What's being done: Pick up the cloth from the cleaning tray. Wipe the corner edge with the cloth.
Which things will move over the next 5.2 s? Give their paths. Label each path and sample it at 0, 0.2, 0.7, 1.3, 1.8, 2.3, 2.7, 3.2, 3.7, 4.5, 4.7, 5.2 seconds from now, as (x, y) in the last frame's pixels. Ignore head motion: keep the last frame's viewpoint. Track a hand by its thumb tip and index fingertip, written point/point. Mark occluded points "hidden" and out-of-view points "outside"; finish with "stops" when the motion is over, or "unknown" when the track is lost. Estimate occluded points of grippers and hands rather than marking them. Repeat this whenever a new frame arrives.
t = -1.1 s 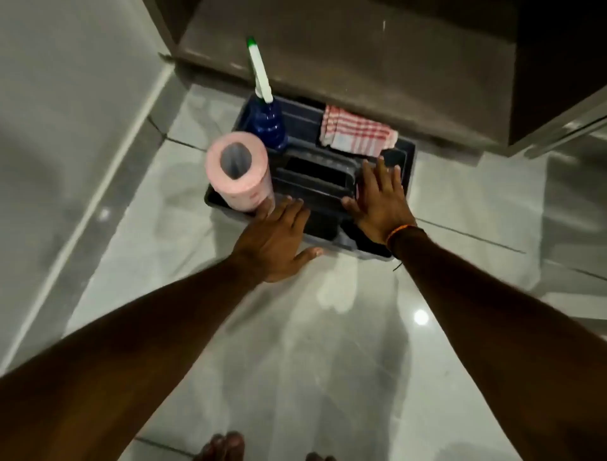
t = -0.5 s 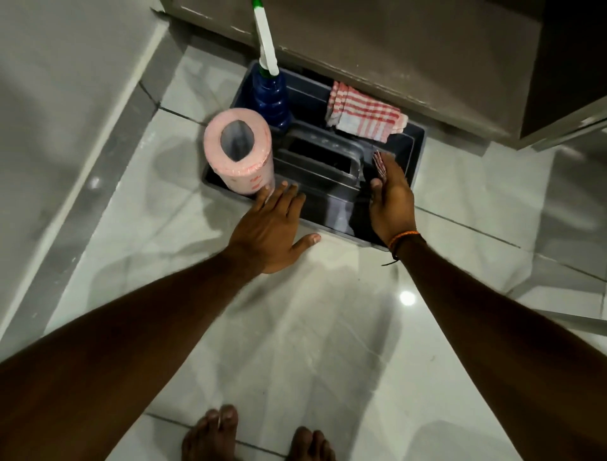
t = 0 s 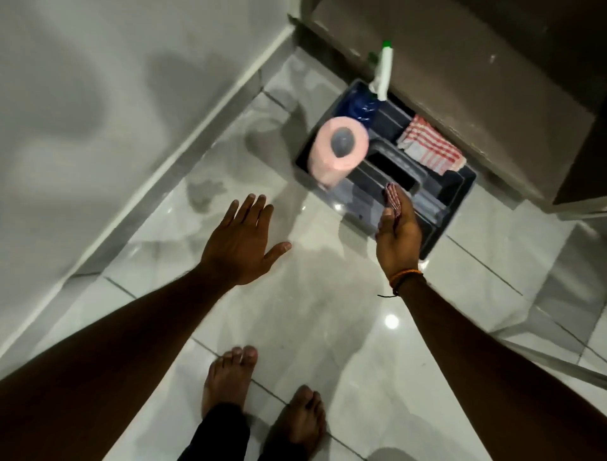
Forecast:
small red-and-white checkered cloth: (393, 199) (315, 213) (208, 203) (238, 133) (212, 166) (189, 187) (157, 212) (175, 198) (191, 179) (173, 206) (135, 246) (139, 240)
left hand: (286, 242)/(263, 209) (232, 262)/(210, 231) (182, 292)/(149, 266) (182, 291)/(149, 267) (178, 294)/(151, 270) (170, 306)/(145, 280) (169, 311)/(144, 283) (167, 313)/(142, 285) (164, 313)/(145, 284) (160, 307)/(144, 279) (161, 317)/(148, 292) (160, 323)/(145, 290)
right hand: (386, 206)/(392, 188) (312, 220)/(313, 201) (207, 231)/(194, 210) (225, 157)/(229, 134) (184, 188)/(199, 165) (172, 210)/(179, 185) (134, 231)/(141, 223) (179, 222)/(165, 204) (195, 201)/(183, 187) (146, 233)/(163, 204) (119, 285)/(116, 253) (137, 272)/(125, 241)

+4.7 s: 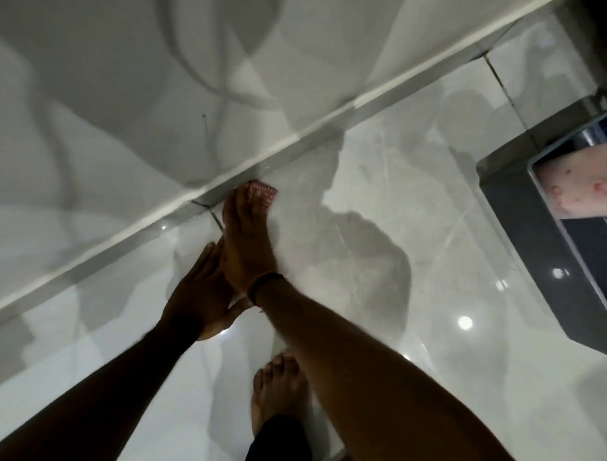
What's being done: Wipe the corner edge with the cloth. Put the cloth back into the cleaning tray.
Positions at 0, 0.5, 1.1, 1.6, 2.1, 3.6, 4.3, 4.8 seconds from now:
small red-and-white checkered cloth: (259, 195) (266, 189) (250, 193) (460, 85) (370, 139) (320, 160) (549, 273) outside
left hand: (258, 294)/(247, 254) (253, 300)/(246, 252) (251, 300)/(244, 249) (253, 294)/(246, 247) (254, 294)/(244, 248) (253, 300)/(244, 251) (399, 317)/(380, 238) outside
right hand: (226, 235)/(234, 194) (249, 227)/(251, 184) (252, 236)/(237, 205) (427, 102)/(442, 85) (323, 159)/(349, 134) (307, 207)/(296, 167) (530, 303)/(528, 259) outside

